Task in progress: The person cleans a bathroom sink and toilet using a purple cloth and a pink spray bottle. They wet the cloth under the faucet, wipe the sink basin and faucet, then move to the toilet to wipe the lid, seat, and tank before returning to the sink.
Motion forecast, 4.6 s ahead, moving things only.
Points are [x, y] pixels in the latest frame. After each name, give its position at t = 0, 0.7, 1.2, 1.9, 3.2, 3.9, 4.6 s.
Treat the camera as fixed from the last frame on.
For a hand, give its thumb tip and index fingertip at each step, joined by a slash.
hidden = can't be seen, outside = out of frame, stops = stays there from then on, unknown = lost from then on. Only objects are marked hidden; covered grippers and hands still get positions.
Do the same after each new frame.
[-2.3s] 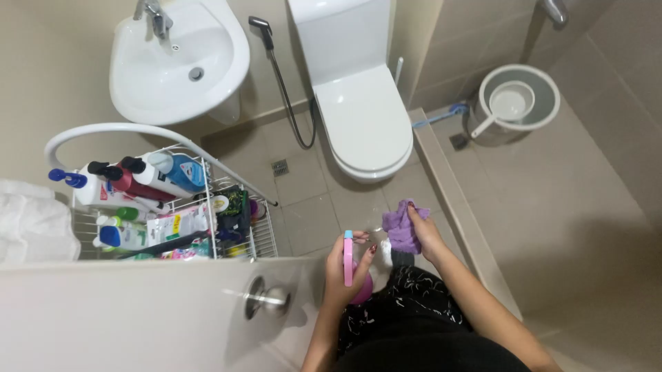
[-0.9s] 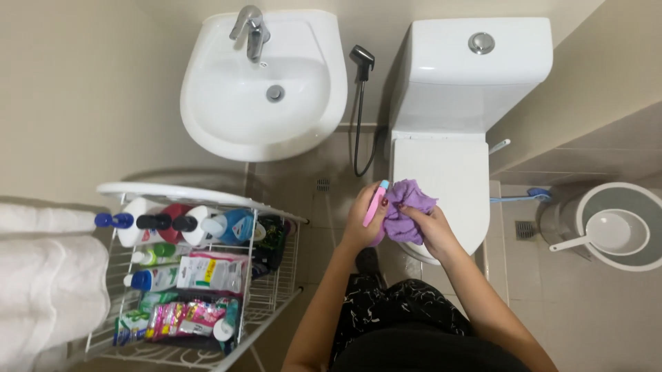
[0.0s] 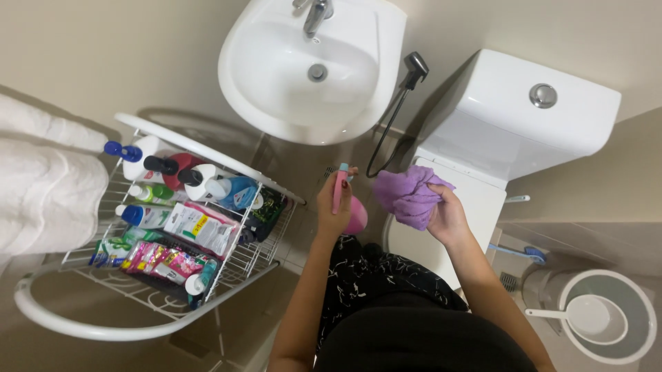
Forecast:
pink spray bottle: [349, 207] [293, 145] [280, 91] [331, 18] [346, 2] stops
purple cloth: [410, 195] [386, 141] [371, 115] [370, 111] [327, 84] [299, 64] [313, 82]
chrome faucet lever: [303, 4] [303, 4] [303, 4] [303, 4] outside outside outside
left hand: [348, 181]/[352, 171] [293, 83]/[304, 103] [272, 43]/[288, 53] outside [294, 6]/[294, 28] [278, 39]/[292, 51] [304, 67]/[309, 73]
right hand: [432, 185]/[415, 178] [409, 127]/[398, 125] [395, 103]/[387, 97] [389, 103]/[385, 102] [330, 76]/[330, 76] [311, 53]/[304, 52] [321, 72]/[328, 76]

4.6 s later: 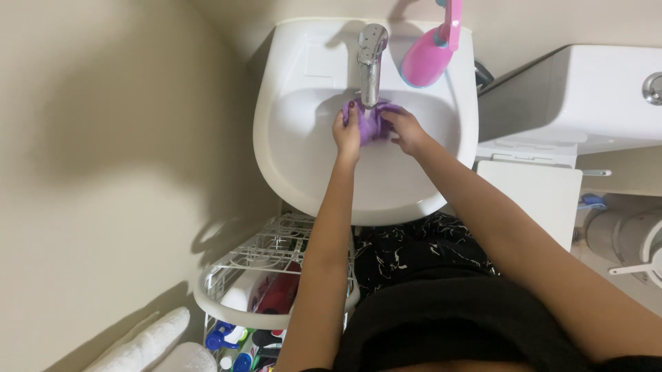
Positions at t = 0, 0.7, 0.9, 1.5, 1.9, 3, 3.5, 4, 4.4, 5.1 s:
purple cloth: [369, 122] [370, 121] [375, 124] [377, 116] [372, 112] [385, 116] [376, 107] [378, 115] [376, 122] [382, 108]
left hand: [354, 107]/[358, 107] [354, 99]/[352, 105] [359, 91]/[366, 104] [358, 92]/[363, 98] [354, 98]/[358, 99] [363, 83]/[375, 104] [350, 88]/[364, 87] [371, 95]/[367, 96] [360, 97]/[371, 97] [355, 94]/[359, 89]
right hand: [383, 113]/[384, 108] [372, 99]/[372, 101] [374, 107]/[372, 102] [380, 98]/[375, 96] [378, 95]/[376, 93] [382, 96]/[374, 93] [386, 86]/[373, 90] [375, 98]/[378, 88] [367, 99]/[376, 101] [399, 85]/[391, 88]

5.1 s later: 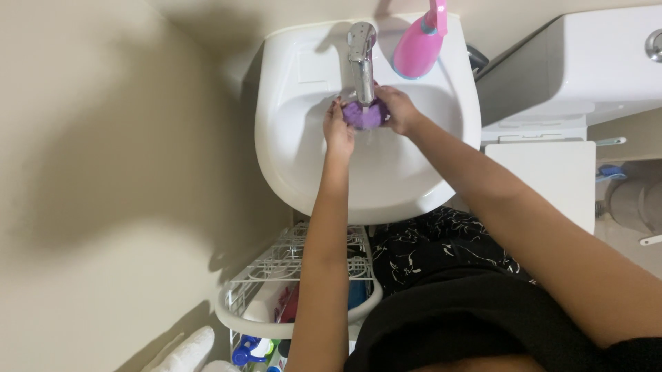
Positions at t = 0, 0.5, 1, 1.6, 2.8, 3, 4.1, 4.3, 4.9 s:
purple cloth: [364, 114] [366, 119] [367, 117] [369, 121] [369, 115] [371, 119] [389, 141] hidden hidden
left hand: [336, 104]/[339, 99] [341, 107]/[356, 110] [344, 92]/[350, 100] [334, 92]/[349, 97] [355, 101]/[354, 106] [358, 98]/[357, 110] [429, 172]/[414, 167] [427, 171]/[411, 162] [409, 185]/[397, 170]
right hand: [376, 90]/[370, 94] [376, 93]/[377, 98] [372, 94]/[368, 90] [376, 91]/[368, 104] [366, 103]/[361, 96] [382, 97]/[376, 100] [345, 131]/[378, 138] [339, 140]/[367, 149] [343, 153]/[353, 157]

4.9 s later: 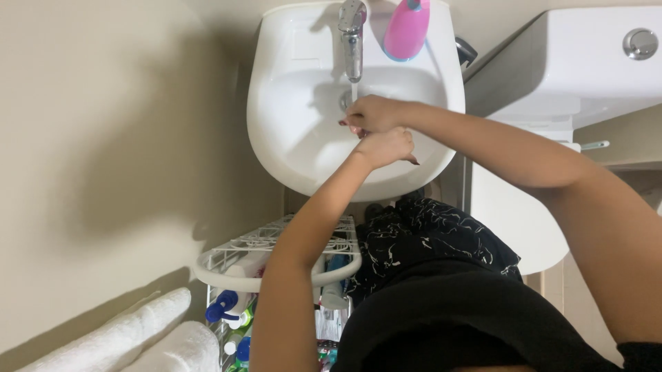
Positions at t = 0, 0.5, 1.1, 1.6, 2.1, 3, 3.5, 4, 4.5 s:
purple cloth: hidden hidden [327, 173] [361, 132] [404, 115] [409, 111] [416, 82] [412, 126] [378, 119]
chrome faucet lever: [352, 17] [344, 24] [352, 40] stops
left hand: [410, 162]/[399, 148] [388, 133]/[365, 129] [369, 139]/[345, 143] [330, 103]/[343, 108] [379, 100]/[380, 101] [337, 120]/[309, 107] [381, 117]/[367, 88] [407, 144]/[413, 102] [339, 89]/[364, 101]
right hand: [348, 124]/[357, 129] [344, 39]/[338, 22] [357, 79]/[336, 55] [383, 131]/[382, 118] [416, 116]/[415, 105] [439, 94]/[433, 65] [446, 70]/[443, 54] [437, 99]/[413, 96] [361, 129]/[363, 109]

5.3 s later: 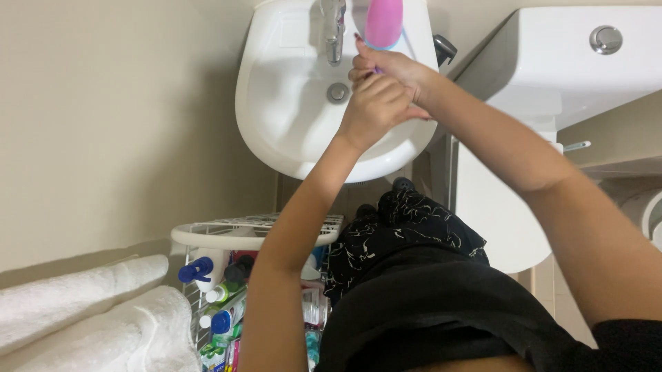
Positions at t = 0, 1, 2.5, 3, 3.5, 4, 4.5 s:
purple cloth: [375, 71] hidden hidden [371, 102] [384, 107] [397, 111] [410, 115]
left hand: [425, 112]/[403, 104] [384, 117]/[380, 87] [404, 88]/[371, 80] [413, 137]/[396, 132] [410, 162]/[390, 152] [407, 161]/[408, 142] [409, 117]/[395, 98]
right hand: [363, 34]/[373, 60] [304, 68]/[302, 73] [342, 14]/[354, 33] [325, 99]/[336, 114] [326, 133]/[340, 148] [329, 125]/[339, 137] [430, 88]/[407, 107]

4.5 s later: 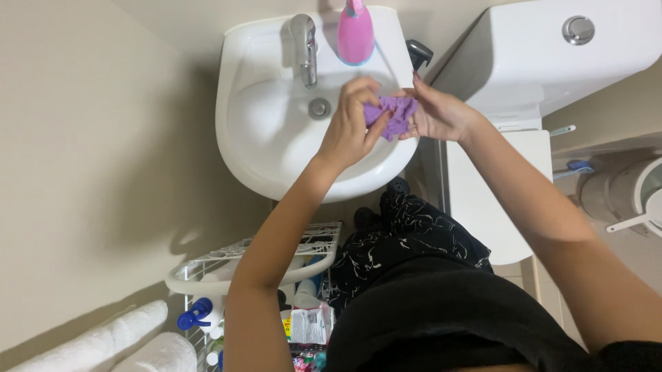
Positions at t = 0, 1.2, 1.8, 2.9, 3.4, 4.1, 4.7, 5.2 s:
pink spray bottle: [355, 32] [355, 32] [355, 32] [355, 32] [355, 32] [355, 32] [355, 32] [353, 16]
purple cloth: [391, 115] [405, 131] [412, 117] [386, 157] [378, 149] [371, 136] [361, 179] [478, 175]
left hand: [389, 117]/[373, 99] [373, 130]/[365, 119] [364, 75]/[355, 71] [343, 161]/[345, 157] [317, 154]/[308, 145] [314, 152]/[311, 147] [345, 66]/[316, 39] [363, 28]/[337, 9]
right hand: [409, 84]/[388, 105] [441, 142]/[437, 118] [473, 107]/[467, 101] [442, 146]/[433, 143] [373, 150]/[401, 124] [374, 139]/[367, 120] [361, 183]/[359, 186] [524, 159]/[494, 148]

